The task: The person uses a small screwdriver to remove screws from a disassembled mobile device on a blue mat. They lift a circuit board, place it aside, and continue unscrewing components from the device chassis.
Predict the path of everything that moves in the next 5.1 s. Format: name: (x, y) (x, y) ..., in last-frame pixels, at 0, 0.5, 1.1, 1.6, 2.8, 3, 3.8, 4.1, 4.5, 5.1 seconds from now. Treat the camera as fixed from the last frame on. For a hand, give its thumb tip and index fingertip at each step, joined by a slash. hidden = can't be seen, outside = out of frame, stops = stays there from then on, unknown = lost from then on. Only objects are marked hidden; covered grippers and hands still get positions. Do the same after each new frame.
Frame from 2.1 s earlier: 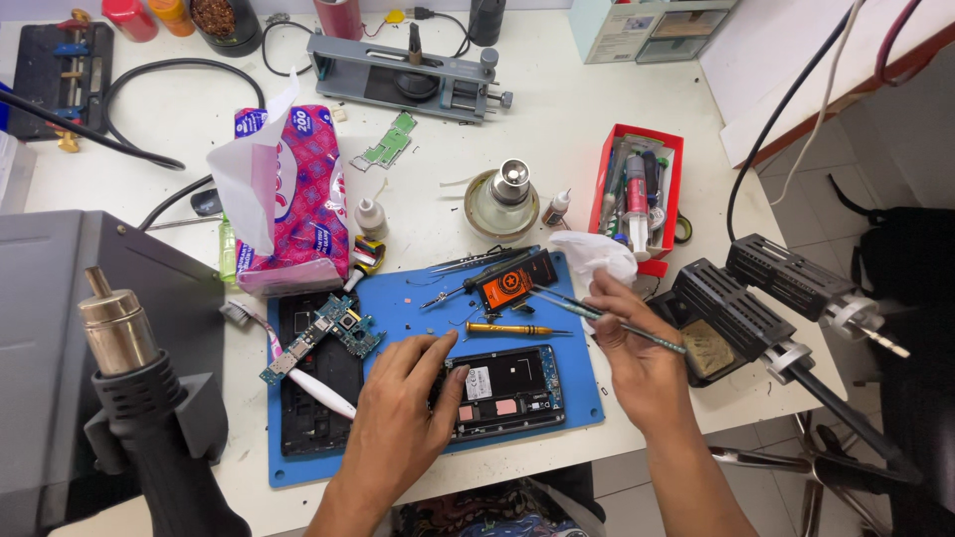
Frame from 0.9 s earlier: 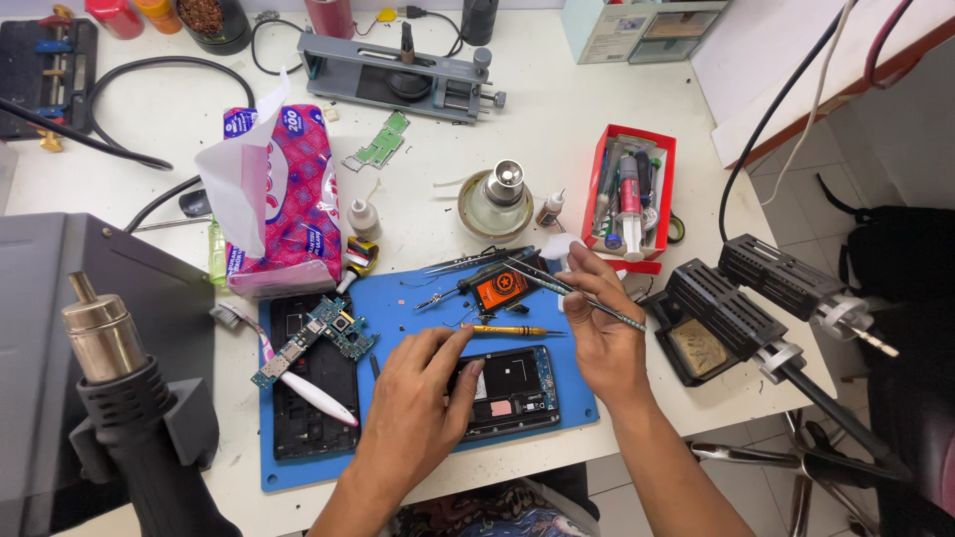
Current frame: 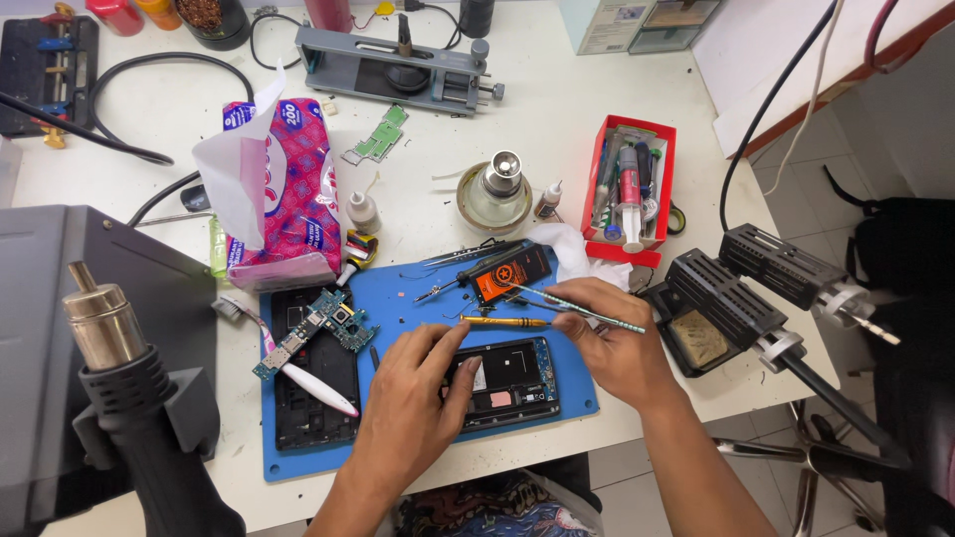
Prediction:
metal tweezers with patterned handle: (576, 309) (577, 321) (558, 341) (512, 377) (536, 369) (533, 358) (534, 340) (546, 331) (540, 338) (514, 359)
small black phone component: (515, 303) (515, 303) (515, 303) (427, 330) (421, 354) (423, 356) (422, 357) (416, 355) (415, 359) (437, 366)
left hand: (475, 361)/(468, 323) (476, 360)/(472, 321) (464, 343)/(460, 307) (397, 348)/(396, 311) (429, 360)/(430, 352) (429, 362)/(432, 356) (428, 364)/(434, 356) (429, 359)/(429, 345) (430, 361)/(425, 350) (448, 374)/(441, 371)
right hand: (557, 321)/(546, 291) (552, 325)/(554, 309) (529, 349)/(532, 326) (486, 387)/(488, 356) (517, 376)/(512, 353) (518, 364)/(511, 346) (529, 345)/(507, 329) (529, 337)/(520, 315) (526, 339)/(511, 332) (470, 361)/(462, 356)

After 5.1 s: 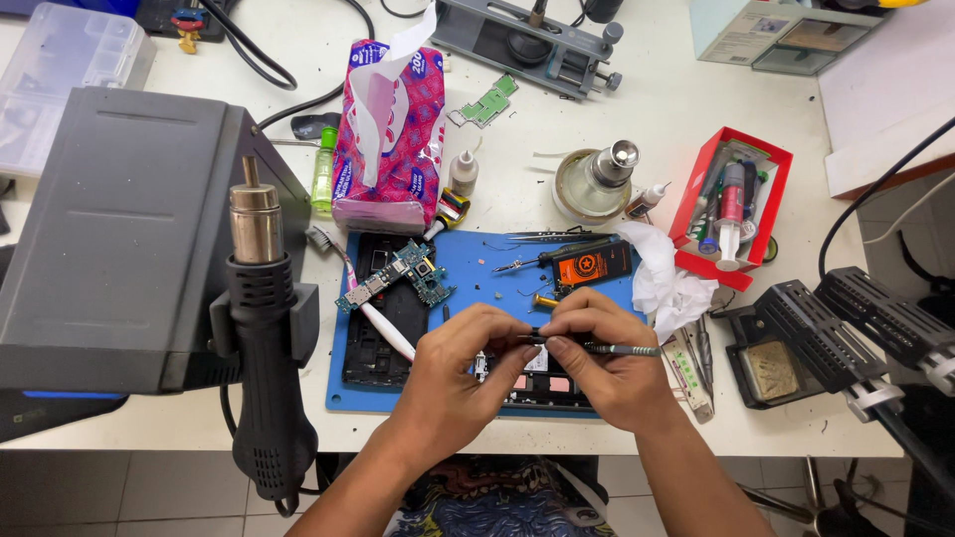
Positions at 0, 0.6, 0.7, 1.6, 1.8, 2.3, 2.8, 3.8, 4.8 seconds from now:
metal tweezers with patterned handle: (597, 348) (596, 374) (594, 382) (595, 388) (625, 346) (640, 337) (588, 319) (585, 329) (595, 342)
small black phone component: (534, 336) (536, 333) (534, 332) (516, 322) (514, 316) (536, 322) (532, 330) stops
left hand: (535, 347)/(528, 343) (525, 342)/(521, 346) (526, 337)/(521, 343) (506, 320)/(512, 338) (503, 315)/(507, 332) (528, 323)/(533, 338) (530, 334)/(531, 347) (520, 330)/(530, 350) (526, 344)/(527, 342)
right hand: (551, 340)/(544, 333) (554, 338)/(551, 331) (552, 341)/(548, 333) (554, 358)/(544, 331) (605, 339)/(582, 302) (615, 329)/(598, 319) (542, 328)/(548, 339) (543, 335)/(537, 332) (544, 342)/(543, 330)

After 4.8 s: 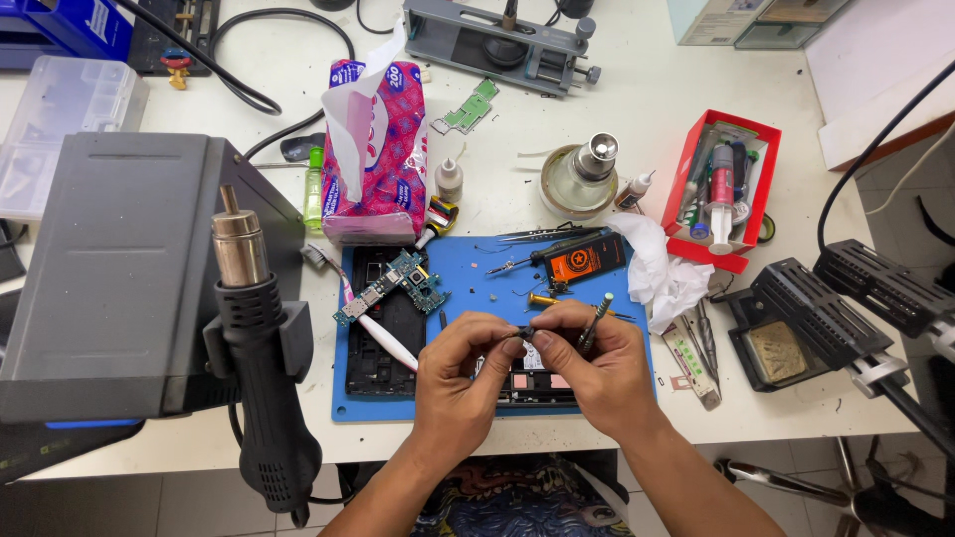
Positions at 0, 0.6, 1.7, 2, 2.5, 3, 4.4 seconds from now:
metal tweezers with patterned handle: (588, 334) (584, 326) (575, 324) (585, 329) (560, 330) (588, 357) (592, 334)
small black phone component: (527, 333) (530, 339) (525, 339) (526, 342) (533, 350) (520, 336) (533, 310)
left hand: (515, 341)/(517, 340) (523, 348)/(525, 339) (517, 347)/(520, 353) (523, 348)/(522, 360) (526, 354)/(529, 360) (512, 340)/(518, 349) (509, 359)/(533, 309)

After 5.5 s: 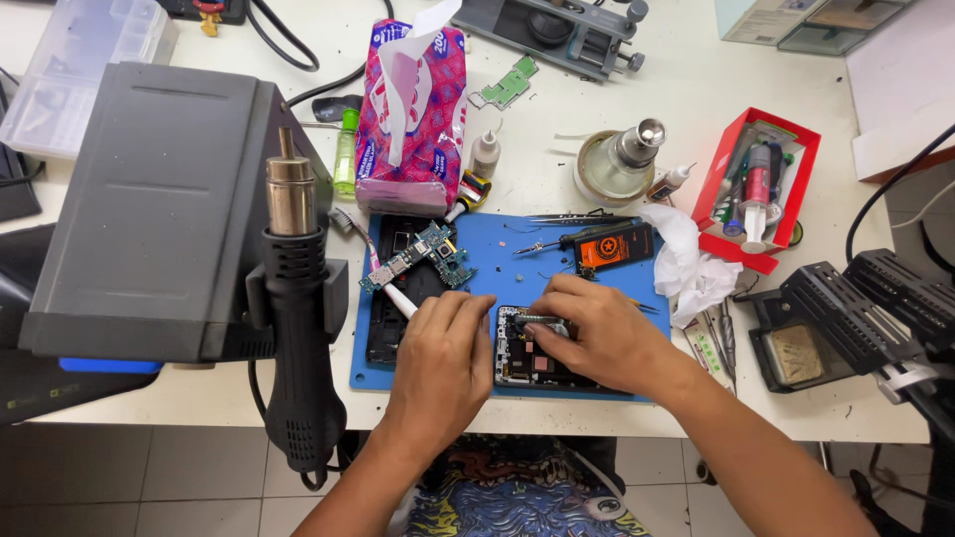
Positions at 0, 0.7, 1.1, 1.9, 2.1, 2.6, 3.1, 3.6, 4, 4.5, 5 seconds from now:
metal tweezers with patterned handle: (549, 321) (507, 315) (505, 316) (508, 312) (507, 311) (505, 313) (515, 315) (512, 318) (527, 321) (532, 329) (525, 347)
left hand: (484, 321)/(496, 298) (483, 344)/(489, 327) (484, 349)/(490, 329) (489, 355)/(503, 317) (484, 350)/(500, 314) (484, 352)/(500, 319) (492, 357)/(500, 323) (481, 353)/(496, 329) (478, 358)/(498, 326) (491, 356)/(496, 335) (477, 366)/(493, 329)
right hand: (532, 329)/(533, 318) (514, 327)/(533, 326) (511, 327)/(529, 323) (517, 325)/(530, 325) (514, 325)/(530, 321) (512, 327)/(531, 321) (513, 321)/(510, 317) (512, 322)/(503, 321) (524, 325)/(503, 319) (532, 332)/(501, 323) (536, 356)/(509, 327)

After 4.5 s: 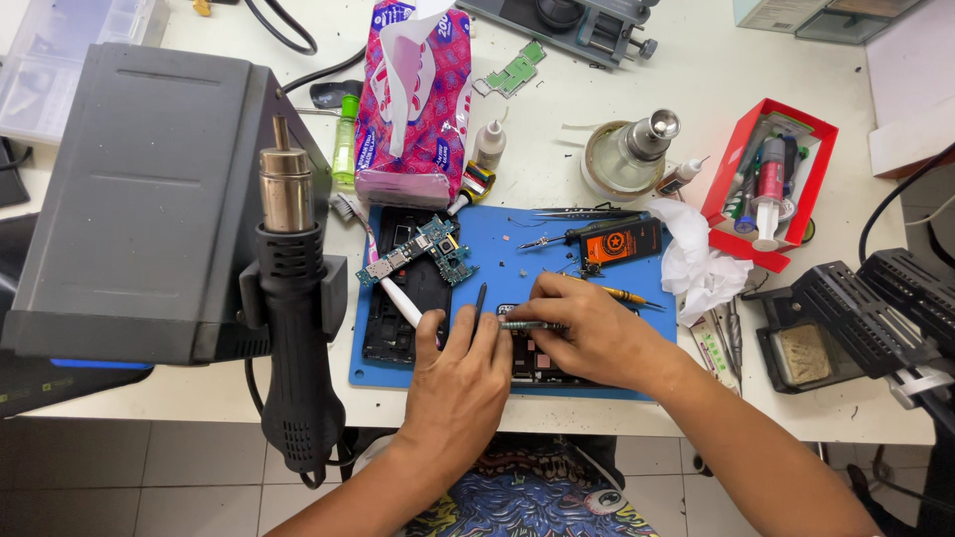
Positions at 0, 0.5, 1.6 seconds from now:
metal tweezers with patterned handle: (534, 325) (526, 343) (529, 364)
left hand: (492, 352)/(497, 331) (477, 362)/(494, 324) (473, 338)/(498, 323)
right hand: (534, 328)/(503, 319) (538, 352)/(510, 323) (538, 357)/(512, 332)

